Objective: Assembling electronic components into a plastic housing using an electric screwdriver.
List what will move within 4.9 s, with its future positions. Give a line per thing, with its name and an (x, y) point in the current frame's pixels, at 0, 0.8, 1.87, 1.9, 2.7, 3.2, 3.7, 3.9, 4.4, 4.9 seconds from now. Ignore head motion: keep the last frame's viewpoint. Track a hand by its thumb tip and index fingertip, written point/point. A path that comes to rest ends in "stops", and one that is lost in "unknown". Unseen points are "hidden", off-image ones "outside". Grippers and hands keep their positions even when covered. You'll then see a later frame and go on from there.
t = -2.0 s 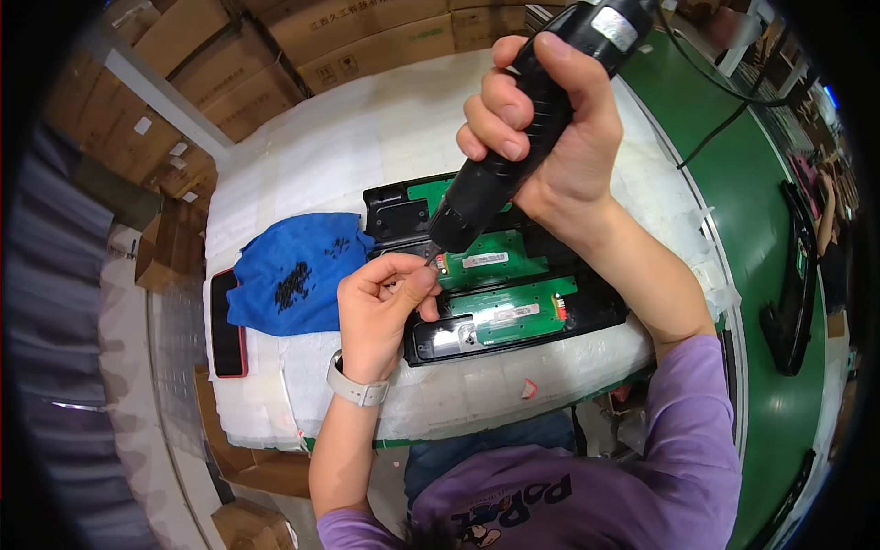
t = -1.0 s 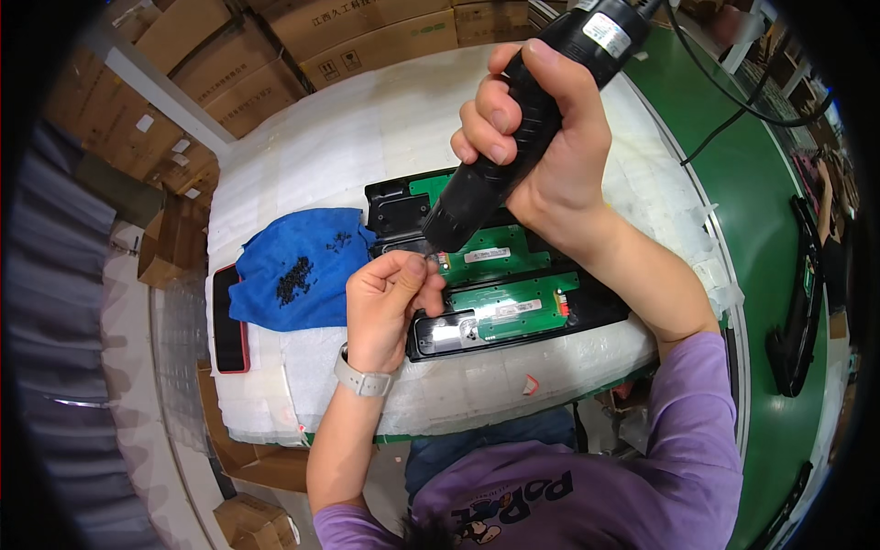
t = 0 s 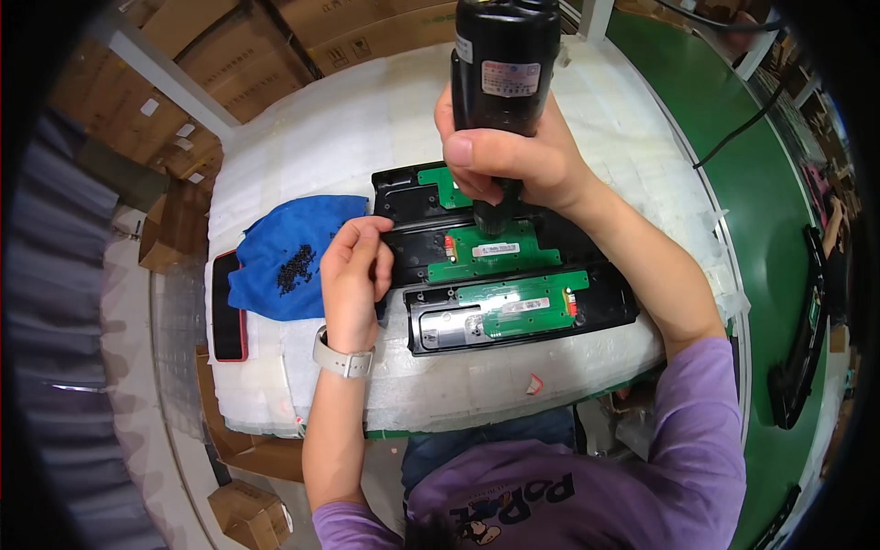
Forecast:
black electric screwdriver: (502, 110) (579, 108) (567, 48) (568, 49) (543, 53) (572, 52) (575, 111) (567, 106) (413, 51) (385, 63)
left hand: (372, 226)/(391, 227) (426, 248)/(429, 260) (400, 243)/(412, 232) (398, 241)/(413, 232) (397, 238)/(397, 227) (407, 244)/(409, 228) (442, 266)/(440, 251) (440, 270)/(434, 239) (422, 235)/(389, 201) (418, 233)/(389, 203)
right hand: (447, 152)/(462, 156) (612, 36)/(546, 44) (537, 29)/(534, 36) (535, 30)/(533, 36) (503, 51)/(509, 59) (535, 36)/(524, 51) (584, 31)/(505, 53) (596, 22)/(536, 44) (367, 47)/(379, 55) (345, 65)/(361, 71)

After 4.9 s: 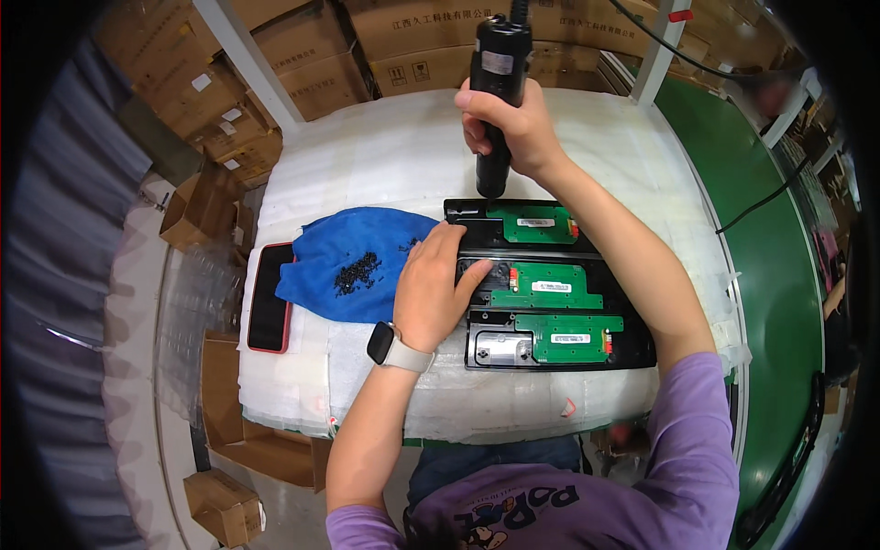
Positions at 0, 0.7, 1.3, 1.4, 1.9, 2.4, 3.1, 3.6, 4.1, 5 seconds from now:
black electric screwdriver: (496, 106) (513, 112) (694, 203) (696, 208) (731, 262) (706, 308) (686, 330) (683, 316) (672, 265) (673, 276)
left hand: (484, 261)/(460, 229) (462, 249)/(455, 232) (348, 244)/(345, 248) (348, 240)/(344, 239) (455, 249)/(472, 249) (542, 317)/(551, 310) (544, 339)/(545, 331) (546, 349)/(549, 340) (544, 317)/(539, 320) (537, 307)/(542, 314)
right hand: (465, 99)/(470, 107) (476, 111)/(478, 117) (679, 191)/(651, 176) (673, 204)/(646, 182) (759, 234)/(716, 209) (797, 308)/(765, 252) (767, 346)/(725, 284) (759, 319)/(702, 270) (674, 243)/(648, 227) (673, 265)/(626, 241)

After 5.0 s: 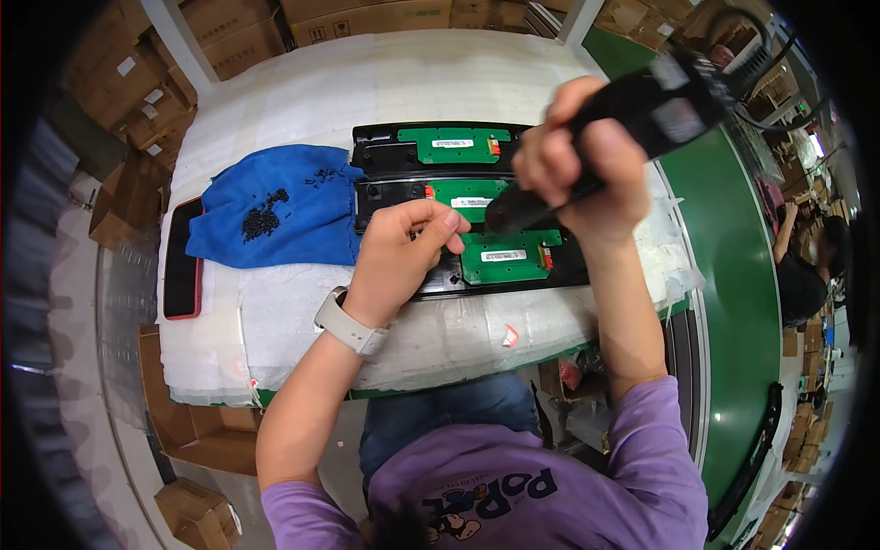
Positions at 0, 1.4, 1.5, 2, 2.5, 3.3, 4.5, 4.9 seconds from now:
black electric screwdriver: (612, 142) (627, 160) (632, 149) (589, 139) (607, 145) (636, 173) (464, 168) (658, 148)
left hand: (458, 221)/(465, 231) (441, 206)/(443, 209) (406, 183)/(423, 187) (415, 189)/(436, 196) (426, 194)/(437, 194) (462, 228)/(465, 230) (368, 198)/(376, 194) (414, 201)/(419, 197)
right hand: (609, 124)/(550, 113) (681, 110)/(640, 97) (648, 120)/(588, 107) (541, 130)/(531, 130) (574, 141)/(539, 126) (708, 138)/(665, 110) (443, 257)/(458, 216) (645, 123)/(616, 119)

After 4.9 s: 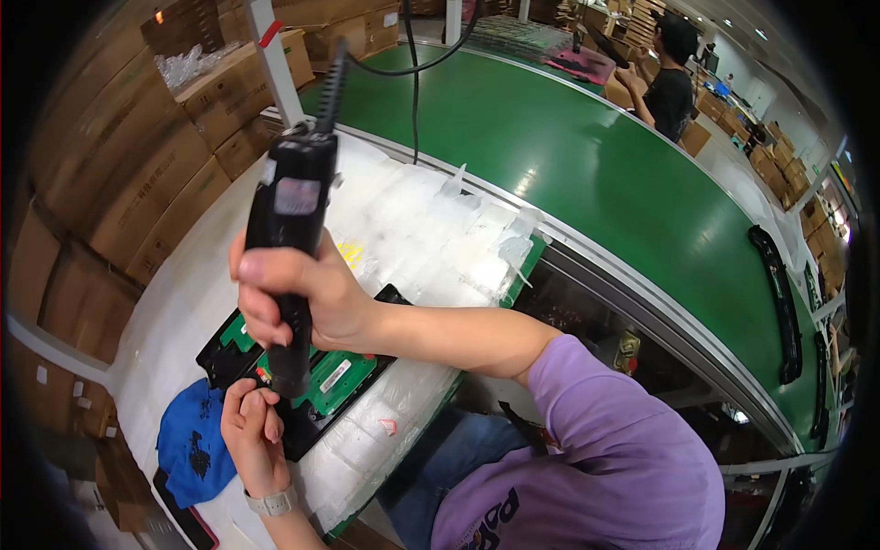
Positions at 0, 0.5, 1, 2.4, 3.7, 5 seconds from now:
black electric screwdriver: (289, 247) (302, 241) (303, 244) (262, 289) (299, 264) (277, 272)
left hand: (251, 391)/(254, 383) (260, 393)/(270, 392) (270, 393)/(286, 404) (277, 390)/(283, 384) (283, 390)/(290, 375) (279, 387)/(280, 390)
right hand: (247, 263)/(243, 273) (261, 228)/(261, 249) (265, 233)/(260, 248) (233, 331)/(259, 325) (291, 181)/(260, 220) (257, 276)/(251, 289)

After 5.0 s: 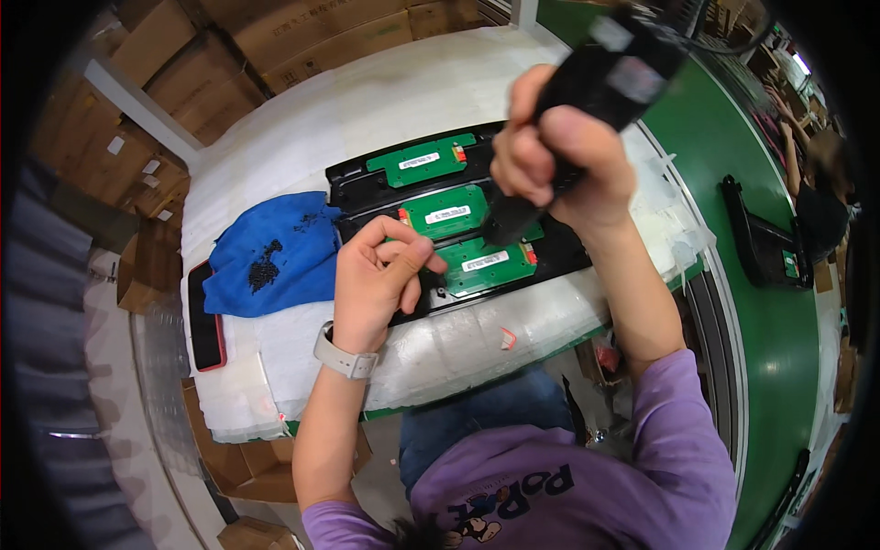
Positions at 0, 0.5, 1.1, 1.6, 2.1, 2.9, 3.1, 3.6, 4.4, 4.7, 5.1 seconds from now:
black electric screwdriver: (580, 124) (596, 147) (580, 140) (550, 142) (541, 162) (610, 154) (610, 161) (605, 151) (622, 130) (599, 134) (594, 143)
left hand: (427, 240)/(423, 243) (437, 252)/(433, 251) (417, 235)/(430, 239) (382, 224)/(399, 212) (393, 221)/(409, 226) (420, 238)/(430, 260) (426, 234)/(440, 266) (441, 247)/(448, 269) (372, 216)/(401, 212) (379, 223)/(393, 213) (403, 228)/(419, 232)
right hand: (561, 112)/(526, 119) (655, 89)/(602, 75) (575, 94)/(534, 115) (485, 205)/(491, 203) (466, 234)/(474, 213) (688, 102)/(636, 79) (677, 113)/(619, 90) (649, 99)/(598, 90) (596, 113)/(565, 126) (555, 160)/(540, 165) (550, 165)/(541, 169)

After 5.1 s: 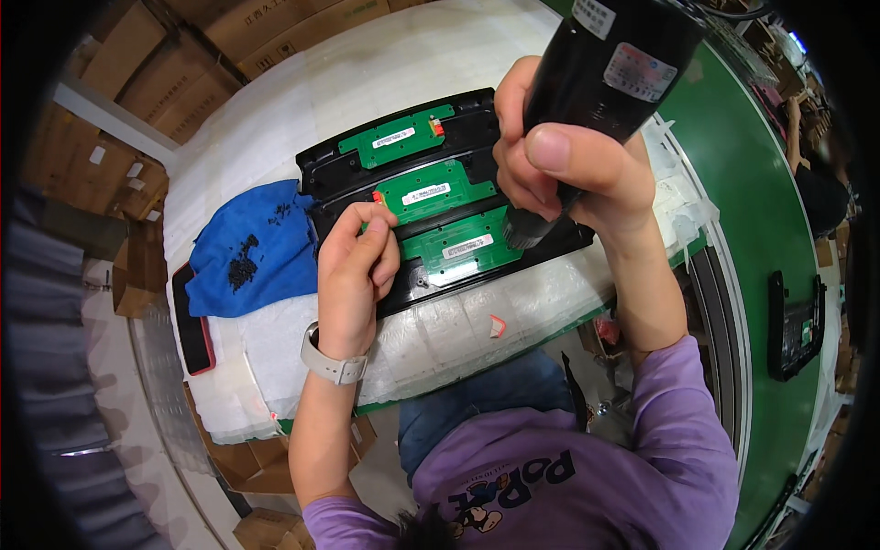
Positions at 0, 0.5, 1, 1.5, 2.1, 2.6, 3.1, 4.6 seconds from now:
black electric screwdriver: (584, 110) (596, 135) (618, 131) (606, 137) (616, 85) (580, 82) (630, 110) (621, 106)
left hand: (377, 215)/(394, 218) (409, 229)/(405, 232) (435, 247)/(428, 252) (439, 261)/(435, 259) (368, 231)/(362, 198) (349, 210)/(354, 196) (367, 214)/(386, 206) (441, 243)/(412, 196)
right hand: (529, 139)/(521, 143) (494, 197)/(503, 162) (695, 76)/(640, 52) (673, 77)/(610, 58) (573, 62)/(564, 81) (525, 80)/(536, 107) (677, 74)/(597, 60) (666, 58)/(605, 40)

